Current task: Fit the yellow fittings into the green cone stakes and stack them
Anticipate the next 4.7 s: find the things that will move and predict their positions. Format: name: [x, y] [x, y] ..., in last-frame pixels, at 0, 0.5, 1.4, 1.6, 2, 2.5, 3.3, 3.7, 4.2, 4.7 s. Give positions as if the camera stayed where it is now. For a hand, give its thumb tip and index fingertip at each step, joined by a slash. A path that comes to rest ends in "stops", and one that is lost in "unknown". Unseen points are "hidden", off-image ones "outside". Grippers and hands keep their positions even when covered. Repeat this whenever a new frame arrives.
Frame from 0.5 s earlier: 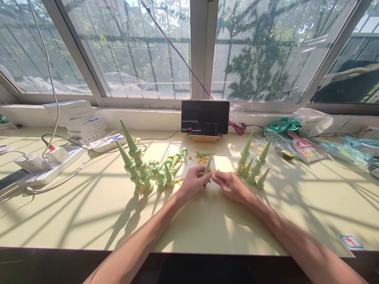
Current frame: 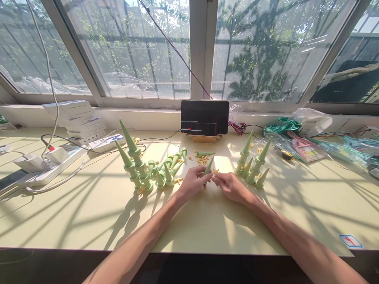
left hand: [216, 173]/[215, 177] [215, 173]/[215, 176] [215, 173]/[215, 176] [215, 173]/[215, 176] [215, 173]/[215, 176] [215, 173]/[215, 176] [212, 168]/[210, 177] stops
right hand: [215, 179]/[221, 187] [214, 178]/[220, 187] [212, 175]/[221, 187] [212, 175]/[221, 186] [212, 175]/[222, 186] [212, 175]/[223, 186] [218, 167]/[222, 181] [218, 169]/[219, 176] [218, 170]/[218, 178] [216, 172]/[218, 180]

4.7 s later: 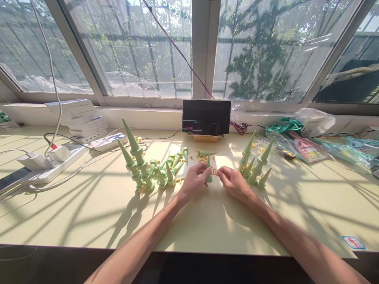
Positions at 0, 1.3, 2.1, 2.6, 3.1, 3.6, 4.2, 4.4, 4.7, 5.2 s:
green cone stake: [208, 169] [214, 170] [60, 115] [107, 130] [119, 139] stops
small yellow fitting: [215, 172] [218, 173] [92, 119] [120, 133] hidden hidden hidden hidden hidden hidden
left hand: [214, 168]/[213, 171] [216, 173]/[217, 172] [91, 126]/[78, 116] [116, 134]/[112, 131] [126, 144]/[122, 139] [128, 145]/[123, 141] [102, 139]/[99, 131] [185, 165]/[188, 167] [208, 164]/[210, 165] [199, 159]/[202, 156]

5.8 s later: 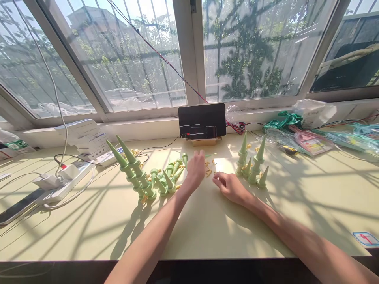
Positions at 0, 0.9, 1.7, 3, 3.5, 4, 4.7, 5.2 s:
green cone stake: [208, 163] [213, 173] [211, 171] [212, 167] [210, 167] [208, 164] [203, 167] [204, 167]
small yellow fitting: [181, 186] [181, 186] [181, 186] [181, 186] hidden hidden [208, 171] [210, 172]
left hand: [201, 161]/[203, 159] [220, 179]/[217, 177] [214, 174]/[218, 175] [214, 178]/[214, 170] [213, 176]/[212, 168] [211, 176]/[211, 169] [202, 170]/[207, 173] [204, 170]/[209, 173]
right hand: [216, 180]/[217, 185] [220, 177]/[216, 178] [214, 179]/[212, 174] [207, 188]/[209, 195] unknown

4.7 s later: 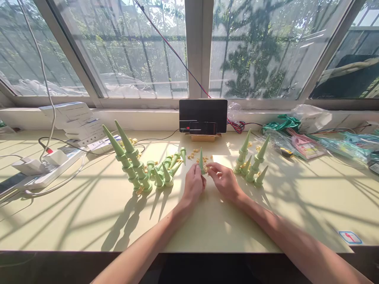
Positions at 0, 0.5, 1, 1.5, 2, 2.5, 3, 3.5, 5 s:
left hand: [200, 166]/[205, 169] [202, 165]/[206, 169] [203, 166]/[207, 172] [204, 166]/[206, 171] [203, 165]/[205, 168] [203, 166]/[205, 167] [205, 167]/[206, 167] [208, 168]/[207, 167] [210, 169]/[211, 167]
right hand: [208, 170]/[205, 168] [211, 165]/[214, 169] [212, 165]/[214, 168] [210, 166]/[212, 169] [209, 168]/[209, 168] [209, 168]/[209, 172] [210, 168]/[211, 175] [212, 166]/[213, 178] [212, 165]/[217, 178]

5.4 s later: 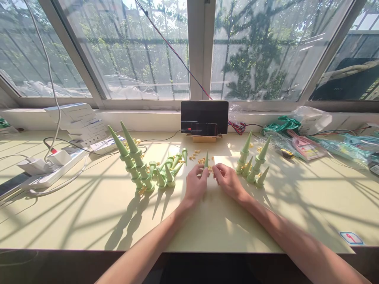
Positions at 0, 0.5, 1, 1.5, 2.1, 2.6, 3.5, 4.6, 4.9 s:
right hand: [213, 166]/[215, 177] [209, 170]/[210, 171] [211, 169]/[211, 172] [212, 169]/[212, 175] [213, 167]/[216, 180] [214, 167]/[218, 180] [211, 171]/[209, 168] [212, 172]/[214, 181] [212, 172]/[216, 181]

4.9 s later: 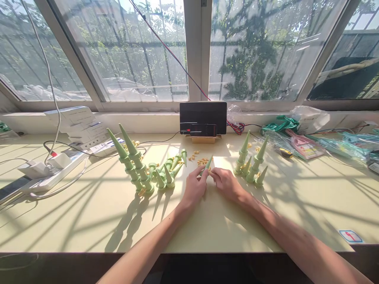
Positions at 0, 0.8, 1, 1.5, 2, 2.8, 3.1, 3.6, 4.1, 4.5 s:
right hand: [212, 172]/[215, 182] [210, 171]/[213, 181] [211, 171]/[213, 180] [209, 171]/[213, 180] [208, 173]/[209, 172] [212, 171]/[212, 179] [213, 170]/[215, 179] [215, 168]/[217, 181] stops

